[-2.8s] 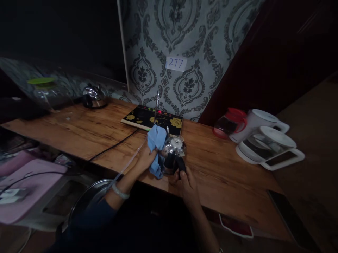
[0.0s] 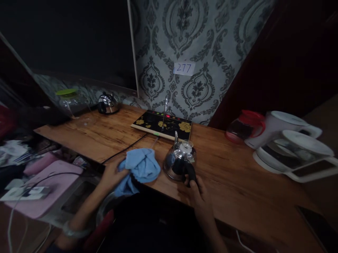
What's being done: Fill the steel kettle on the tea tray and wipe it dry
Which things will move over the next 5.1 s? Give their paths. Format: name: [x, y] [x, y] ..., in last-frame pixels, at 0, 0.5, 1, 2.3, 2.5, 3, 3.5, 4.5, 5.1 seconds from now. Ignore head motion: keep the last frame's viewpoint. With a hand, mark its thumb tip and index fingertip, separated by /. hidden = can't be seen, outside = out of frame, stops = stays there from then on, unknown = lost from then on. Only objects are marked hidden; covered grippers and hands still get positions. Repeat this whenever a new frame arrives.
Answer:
blue cloth: [139, 168] hidden hidden [165, 163] [167, 167] [175, 190] [189, 180] [206, 167] [196, 162]
steel kettle with black side handle: [181, 160] [184, 158] [185, 157] [186, 159] [188, 160] [189, 158] [189, 158] [188, 158] [180, 161]
right hand: [192, 180]/[186, 178] [192, 179]/[184, 176] [190, 178]/[183, 177] [200, 177]/[194, 178] [200, 178]/[194, 177] [204, 207]/[210, 189] unknown

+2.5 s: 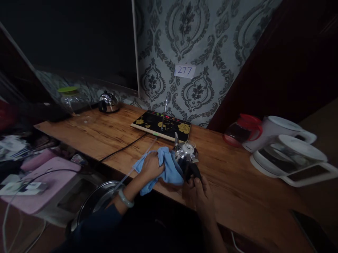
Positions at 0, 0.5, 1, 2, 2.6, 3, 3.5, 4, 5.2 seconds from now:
blue cloth: [165, 167] [172, 190] [185, 180] [203, 168] [193, 162] [194, 171] [193, 168] [202, 165] [194, 162]
steel kettle with black side handle: [185, 160] [186, 158] [186, 158] [186, 159] [179, 162] [179, 162] [178, 161] [177, 162] [179, 170]
left hand: [163, 163]/[163, 162] [165, 188]/[171, 182] [185, 171]/[186, 167] [203, 179]/[201, 173] [172, 166]/[168, 177] [168, 162]/[161, 173] [166, 161]/[161, 167] [159, 165]/[165, 150] [158, 158]/[163, 155]
right hand: [196, 179]/[191, 178] [199, 207]/[206, 189] unknown

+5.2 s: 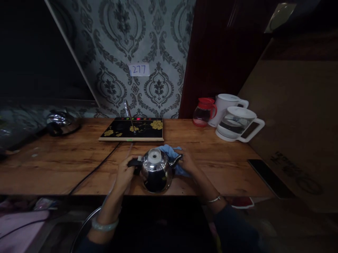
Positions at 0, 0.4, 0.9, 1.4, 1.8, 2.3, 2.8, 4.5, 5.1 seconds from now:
blue cloth: [172, 155] [196, 179] [175, 160] [155, 180] [144, 203] [142, 158] [141, 166] [152, 178] [151, 172]
steel kettle with black side handle: [156, 170] [156, 171] [156, 164] [159, 159] [159, 159] [159, 159] [159, 159] [189, 153] [209, 130]
left hand: [136, 166]/[141, 161] [137, 165]/[141, 159] [143, 170]/[145, 157] [154, 177]/[151, 162] [145, 208]/[129, 173] [143, 152]/[141, 139] [143, 161]/[143, 152] [152, 174]/[153, 160] [153, 175]/[153, 161]
right hand: [177, 158]/[173, 152] [200, 180]/[197, 171] [177, 157]/[172, 144] [159, 197]/[152, 179] [149, 208]/[145, 180] [161, 181]/[157, 174] [151, 184]/[151, 171] [199, 154]/[196, 159] [219, 130]/[217, 134]

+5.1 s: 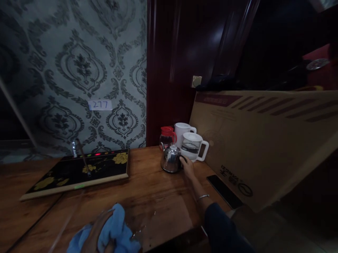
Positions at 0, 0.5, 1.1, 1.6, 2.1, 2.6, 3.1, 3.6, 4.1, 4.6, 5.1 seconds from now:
blue cloth: [110, 233] [110, 237] [109, 242] [119, 231] [184, 169] [168, 177] [149, 159] [147, 153] [153, 174] [136, 223] [124, 229]
steel kettle with black side handle: [172, 160] [173, 154] stops
right hand: [181, 157]/[181, 161] [181, 150]/[181, 154] [184, 153]/[185, 153] outside/[130, 211] [183, 185]/[188, 165] [160, 190]/[164, 170] [144, 166]/[147, 154] [140, 160]/[139, 153] [158, 182]/[150, 176] [142, 233]/[133, 216] outside/[107, 226]

